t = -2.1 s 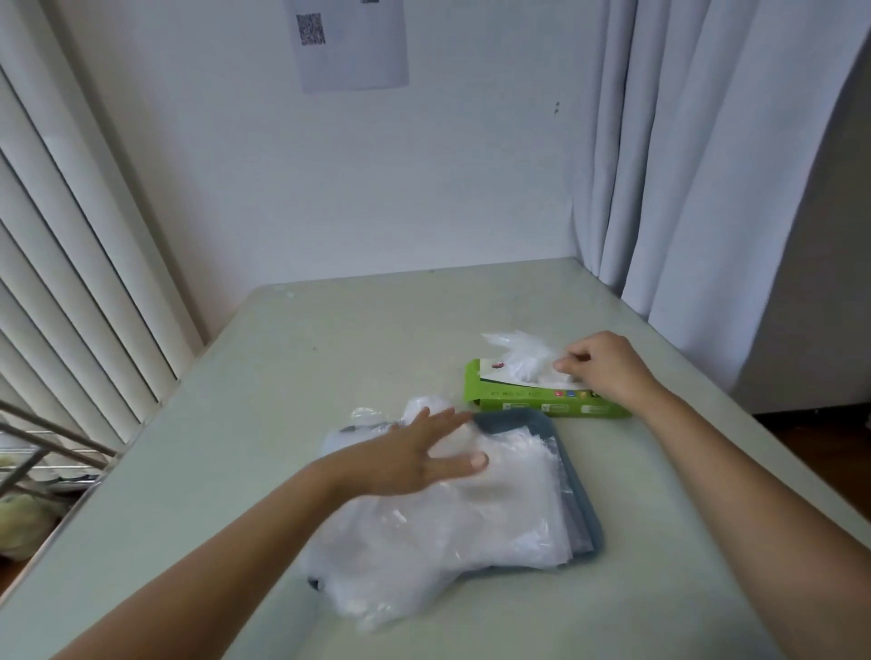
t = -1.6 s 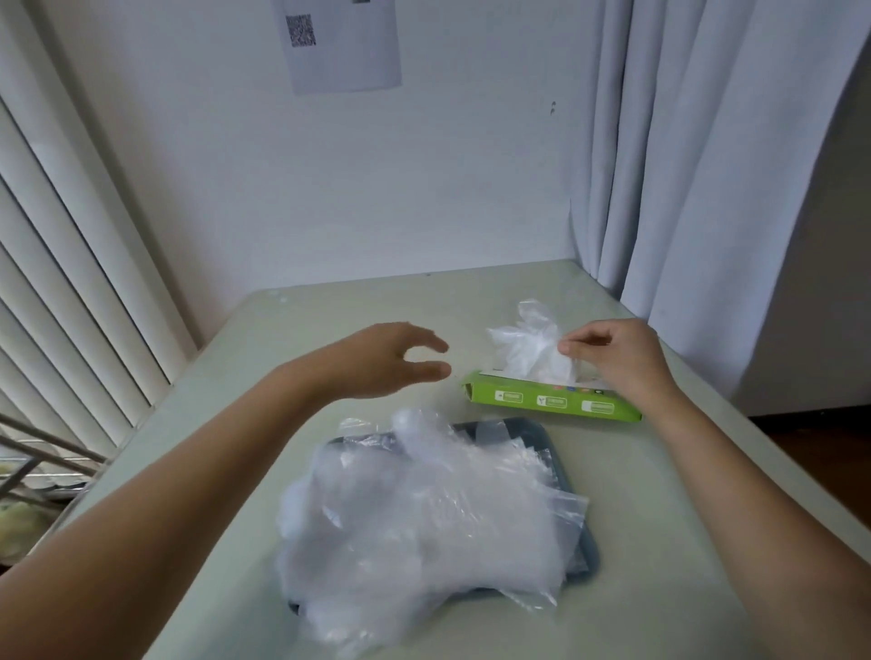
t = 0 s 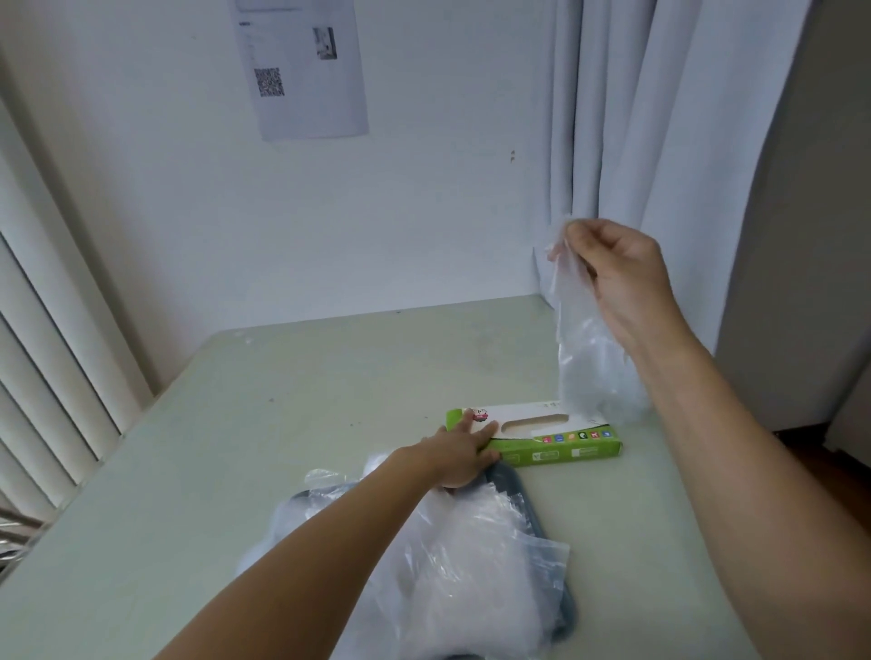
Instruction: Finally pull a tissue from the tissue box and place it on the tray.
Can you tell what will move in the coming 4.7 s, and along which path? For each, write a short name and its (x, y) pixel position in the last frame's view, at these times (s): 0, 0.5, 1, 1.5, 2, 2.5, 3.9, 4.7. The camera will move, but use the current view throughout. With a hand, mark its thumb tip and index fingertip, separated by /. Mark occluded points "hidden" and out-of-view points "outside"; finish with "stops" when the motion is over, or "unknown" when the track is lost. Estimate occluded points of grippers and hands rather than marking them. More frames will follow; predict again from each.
crumpled bunch of clear plastic gloves: (593, 347) (602, 422) (611, 496) (612, 487) stops
clear plastic glove: hidden hidden (526, 399) (386, 402) (360, 478) (385, 605) (398, 586) (412, 598)
left hand: (496, 449)/(489, 419) (519, 438)/(515, 397) (508, 378)/(512, 387) (422, 376)/(432, 370) (415, 470)/(398, 424) (342, 557)/(314, 481) (450, 587)/(456, 517) (440, 647)/(426, 521)

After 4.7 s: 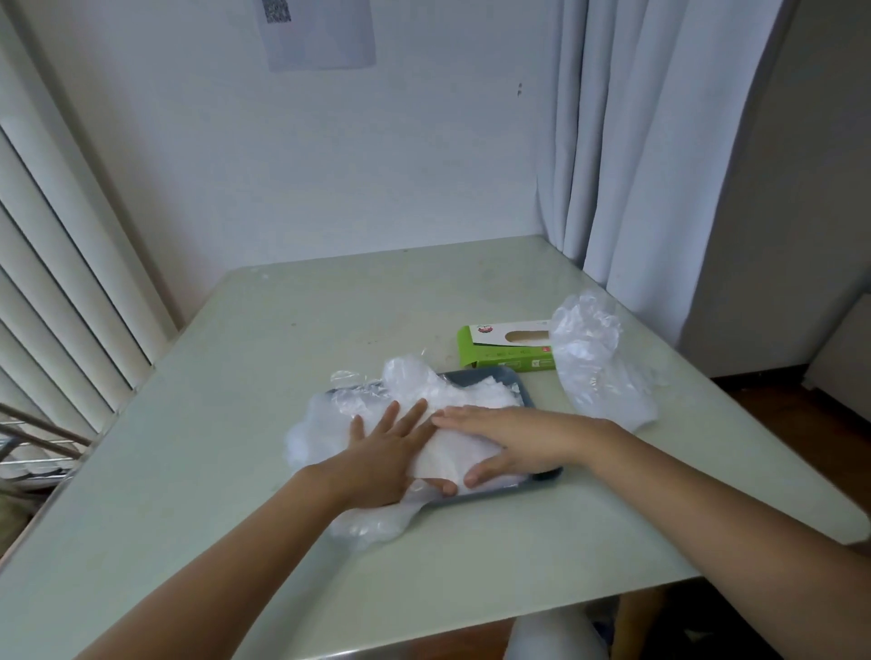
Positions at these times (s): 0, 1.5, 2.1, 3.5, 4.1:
crumpled bunch of clear plastic gloves: (596, 361) (634, 372) (626, 377) (630, 418) (595, 397)
clear plastic glove: hidden hidden hidden (685, 315) (438, 337)
left hand: (456, 491)/(441, 410) (592, 398)/(569, 384) (552, 354)/(531, 357) (612, 295)/(577, 247) (443, 340)/(426, 349)
right hand: (461, 475)/(432, 422) (615, 402)/(676, 392) (643, 360)/(664, 380) (631, 265)/(623, 267) (499, 258)/(483, 276)

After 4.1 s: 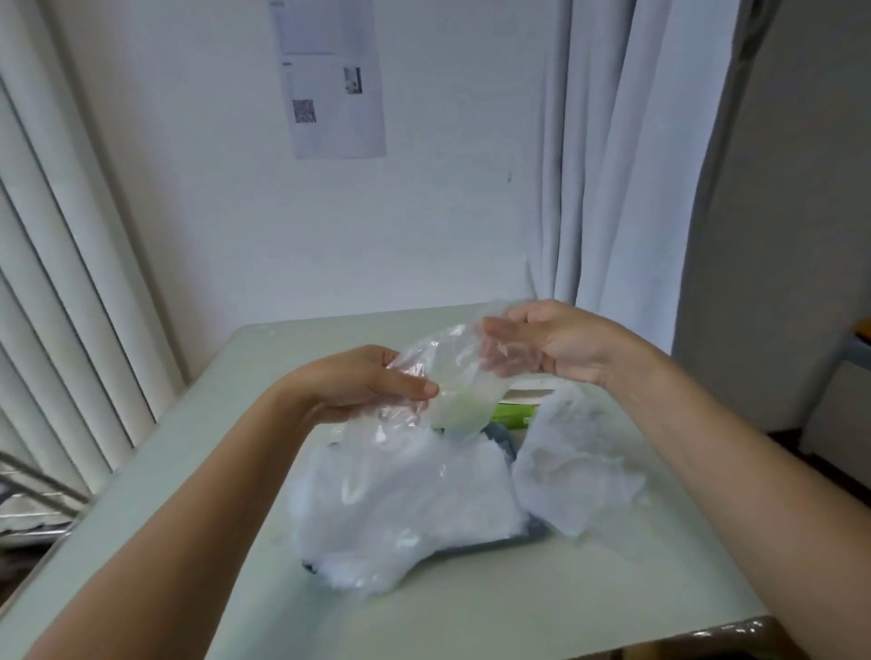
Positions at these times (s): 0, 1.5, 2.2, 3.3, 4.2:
clear plastic glove: (433, 395) (411, 502) stops
left hand: (438, 397)/(422, 405) (422, 467)/(426, 466) (398, 565)/(423, 497) (559, 492)/(545, 445) (616, 416)/(614, 394)
right hand: (485, 329)/(473, 342) (490, 468)/(430, 482) (445, 540)/(420, 469) (568, 535)/(540, 441) (635, 381)/(611, 393)

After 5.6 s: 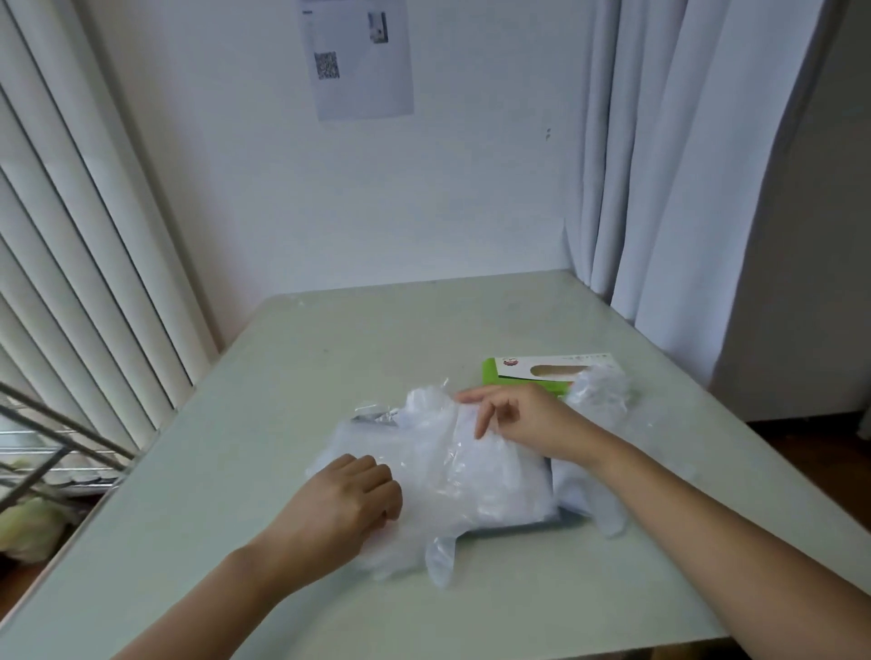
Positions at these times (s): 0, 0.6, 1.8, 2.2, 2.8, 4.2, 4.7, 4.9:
crumpled bunch of clear plastic gloves: (608, 415) (608, 415) (608, 415) (691, 482) (695, 446) (633, 436) stops
clear plastic glove: (435, 469) (427, 482) (449, 484) (449, 484) (449, 484) (449, 484) hidden hidden
clear plastic glove: hidden hidden hidden hidden (648, 408) (551, 308) (392, 397) (411, 452)
left hand: (378, 508)/(384, 520) (393, 510)/(397, 515) (434, 444)/(420, 419) (594, 442)/(559, 418) (580, 406)/(564, 414) (500, 322)/(503, 335) (407, 365)/(386, 381) (397, 403)/(384, 410)
right hand: (501, 423)/(478, 434) (462, 443)/(434, 410) (629, 448)/(558, 432) (580, 428)/(581, 432) (640, 371)/(651, 378) (576, 263)/(578, 284) (473, 342)/(479, 349) (483, 404)/(492, 413)

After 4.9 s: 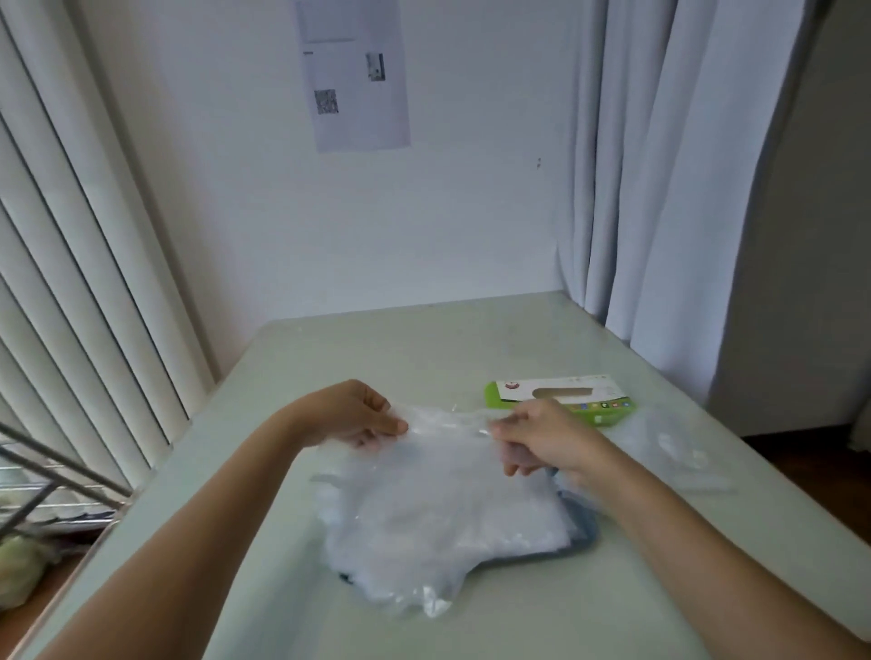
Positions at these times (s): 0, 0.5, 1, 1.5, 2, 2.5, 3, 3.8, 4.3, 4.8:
crumpled bunch of clear plastic gloves: (653, 453) (653, 453) (653, 453) (653, 453) (661, 472) (659, 501) (660, 492) (664, 502) (685, 507) (682, 514)
clear plastic glove: (429, 483) (452, 507) (463, 517) stops
clear plastic glove: hidden hidden hidden hidden hidden hidden hidden (650, 469) (689, 461) (751, 343)
left hand: (407, 431)/(394, 439) (478, 473)/(472, 468) (481, 509)/(477, 454) (474, 522)/(446, 431) (459, 489)/(439, 418) (439, 551)/(417, 539) (374, 578)/(376, 567) (620, 424)/(605, 432) (668, 419)/(651, 419) (662, 472)/(662, 475)
right hand: (492, 430)/(502, 440) (516, 454)/(522, 494) (480, 477)/(474, 467) (556, 537)/(573, 539) (637, 520)/(636, 516) (641, 477)/(650, 473) (643, 510)/(654, 517) (638, 423)/(636, 430) (660, 390)/(660, 400) (761, 236)/(745, 249)

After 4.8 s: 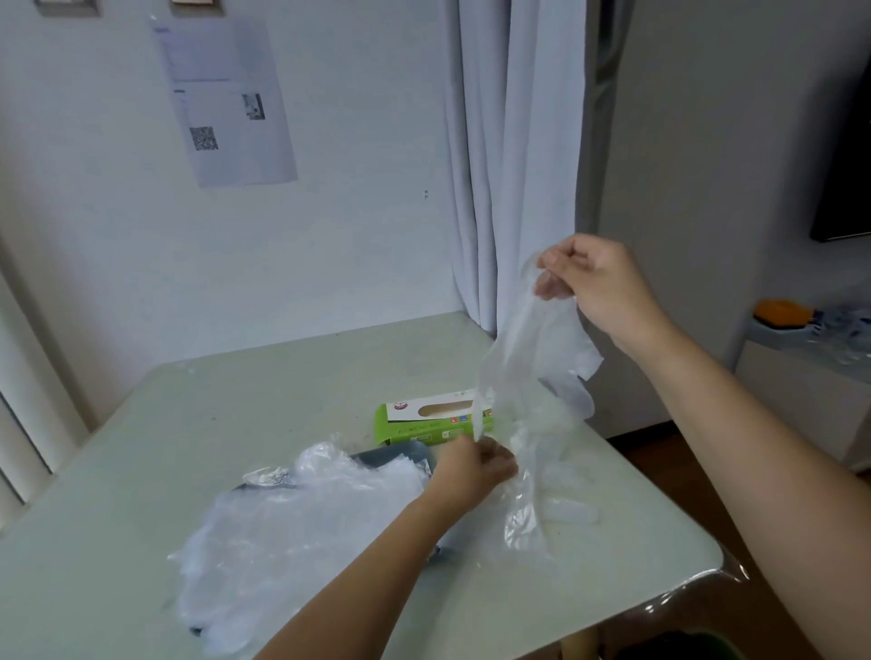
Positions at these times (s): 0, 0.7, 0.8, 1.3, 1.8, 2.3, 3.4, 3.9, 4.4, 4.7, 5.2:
clear plastic glove: (538, 347) (433, 371) (380, 381) (169, 495) (273, 517) (275, 533) (296, 550) (296, 550) (296, 550) (296, 550) hidden
clear plastic glove: hidden hidden hidden hidden hidden hidden hidden (480, 478) (503, 383) (438, 372) (324, 492)
left hand: (515, 468)/(514, 471) (427, 362)/(439, 367) (393, 366)/(408, 376) (301, 441)/(254, 450) (282, 489)/(264, 509) (360, 514)/(359, 477) (290, 491)/(282, 480) (417, 458)/(412, 424) (466, 386)/(471, 390) (385, 374)/(395, 386) (280, 470)/(274, 485)
right hand: (550, 257)/(540, 268) (465, 254)/(458, 273) (461, 288)/(457, 301) (376, 400)/(363, 422) (381, 459)/(384, 481) (393, 476)/(378, 500) (422, 504)/(402, 463) (470, 434)/(484, 451) (492, 306)/(486, 324) (482, 295)/(478, 321) (395, 432)/(388, 451)

